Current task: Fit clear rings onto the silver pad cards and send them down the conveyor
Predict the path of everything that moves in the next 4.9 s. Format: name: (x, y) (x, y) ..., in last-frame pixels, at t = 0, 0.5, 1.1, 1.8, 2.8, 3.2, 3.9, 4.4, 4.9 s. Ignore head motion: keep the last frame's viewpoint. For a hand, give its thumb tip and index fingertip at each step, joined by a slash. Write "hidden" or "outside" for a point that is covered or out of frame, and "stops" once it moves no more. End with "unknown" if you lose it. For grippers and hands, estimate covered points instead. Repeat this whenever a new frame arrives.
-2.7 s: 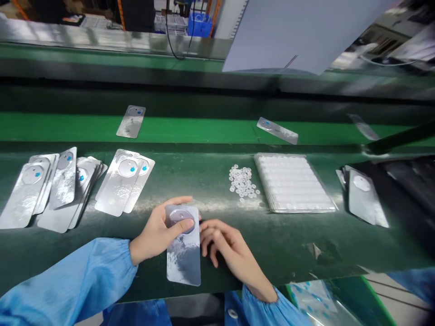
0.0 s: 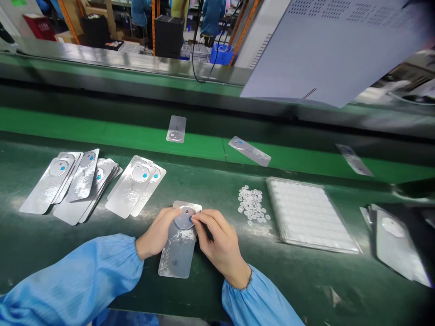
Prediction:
silver pad card: (179, 240) (178, 244) (177, 242) (183, 240) (179, 237) (190, 247) (187, 255) stops
small clear ring: hidden hidden hidden hidden hidden (216, 248) (202, 239) (201, 232) (198, 233)
left hand: (179, 213)/(187, 212) (184, 210)/(196, 212) (180, 208)/(190, 215) (187, 206)/(197, 213) (185, 202)/(191, 200) (199, 227)/(203, 221) (206, 244)/(208, 239) (207, 254)/(210, 224) unknown
right hand: (197, 220)/(191, 220) (196, 221)/(192, 219) (198, 223)/(194, 225) outside/(372, 321) unknown

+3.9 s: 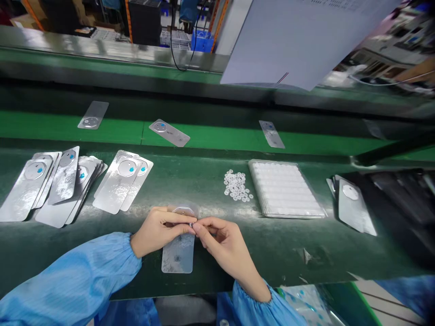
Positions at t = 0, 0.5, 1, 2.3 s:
silver pad card: (179, 241) (179, 240) (180, 240) (205, 111)
left hand: (196, 228)/(197, 223) (197, 237)/(198, 210) unknown
right hand: (193, 225)/(192, 234) (192, 221)/(188, 228) (188, 217)/(199, 233) (182, 183)/(178, 189)

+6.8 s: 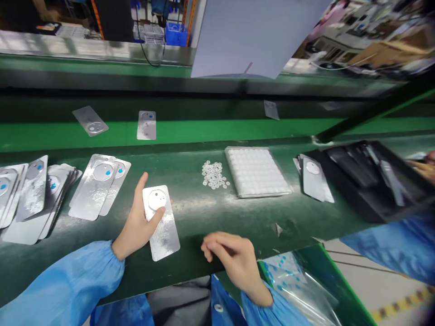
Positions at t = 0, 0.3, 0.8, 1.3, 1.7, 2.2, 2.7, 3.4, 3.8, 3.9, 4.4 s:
silver pad card: (161, 223) (162, 225) (158, 234) (159, 233) (160, 233) (159, 234) (156, 231) (154, 118) stops
silver pad card: (147, 125) (147, 125) (147, 125) (147, 125) (147, 125) (147, 125) (147, 125) (65, 127) (85, 117) (91, 114) (157, 208)
small clear ring: hidden (187, 214) (175, 221) (174, 218) (174, 211) (170, 211) (168, 210) hidden hidden hidden hidden
left hand: (166, 209)/(151, 180) (172, 213)/(176, 206) (178, 221)/(180, 217) (176, 222)/(178, 216) (174, 221)/(177, 201) (174, 221)/(175, 196) (169, 210)/(151, 178) (111, 132)/(103, 122) unknown
right hand: (207, 239)/(201, 251) (188, 211)/(181, 197) (176, 217)/(184, 204) (172, 221)/(175, 224) (173, 213)/(176, 221) (169, 212)/(173, 220) (165, 212)/(180, 214) (150, 144)/(149, 158) (153, 190)/(148, 194) (159, 180)/(152, 182) (160, 210)/(166, 223)

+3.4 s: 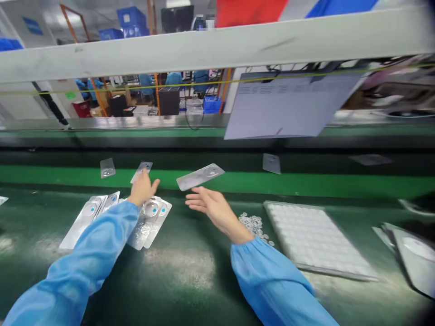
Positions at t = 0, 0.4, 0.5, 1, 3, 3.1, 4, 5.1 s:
silver pad card: (141, 173) (154, 169) (157, 167) (192, 249) (191, 263) (192, 261) outside outside
silver pad card: (271, 163) (271, 163) (271, 163) (271, 163) (271, 163) (271, 163) (271, 163) (230, 195)
right hand: (195, 192)/(191, 201) (193, 230)/(186, 233) (199, 222)/(190, 223) (197, 251)/(202, 268) unknown

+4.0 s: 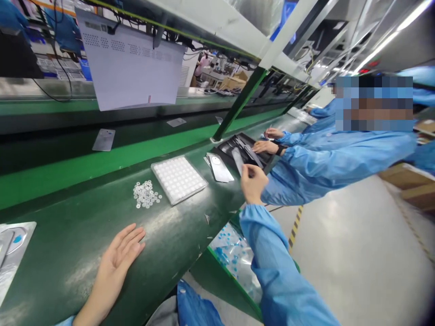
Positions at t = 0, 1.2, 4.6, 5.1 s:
silver pad card: (239, 163) (221, 172) stops
silver pad card: (104, 139) (105, 180) hidden hidden
left hand: (137, 240)/(134, 227) (108, 194)/(109, 193) unknown
right hand: (245, 164)/(246, 165) (141, 239)/(140, 228) (215, 231)/(217, 231) (223, 234)/(225, 233)

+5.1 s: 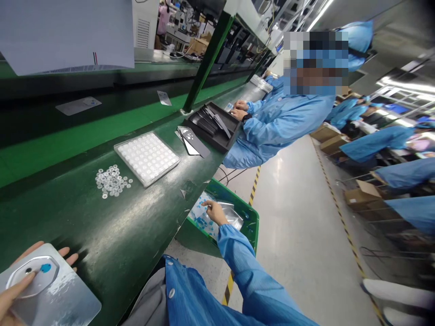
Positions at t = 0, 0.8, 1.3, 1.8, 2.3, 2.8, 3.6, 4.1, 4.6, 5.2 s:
silver pad card: hidden (43, 322) outside outside outside outside (52, 313) hidden hidden (41, 325)
small clear ring: hidden hidden hidden hidden hidden hidden hidden hidden (86, 266) (58, 287)
blue film tab: hidden hidden (45, 288) (47, 287) (47, 287) (91, 250) hidden hidden hidden hidden
right hand: (200, 205)/(202, 203) (106, 255)/(93, 254) (60, 280)/(40, 287) (51, 284)/(52, 284) (51, 284)/(52, 286) (103, 245)/(104, 246) (126, 200)/(121, 195) (142, 287)/(141, 263) (78, 276)/(94, 273) (49, 289)/(65, 294)

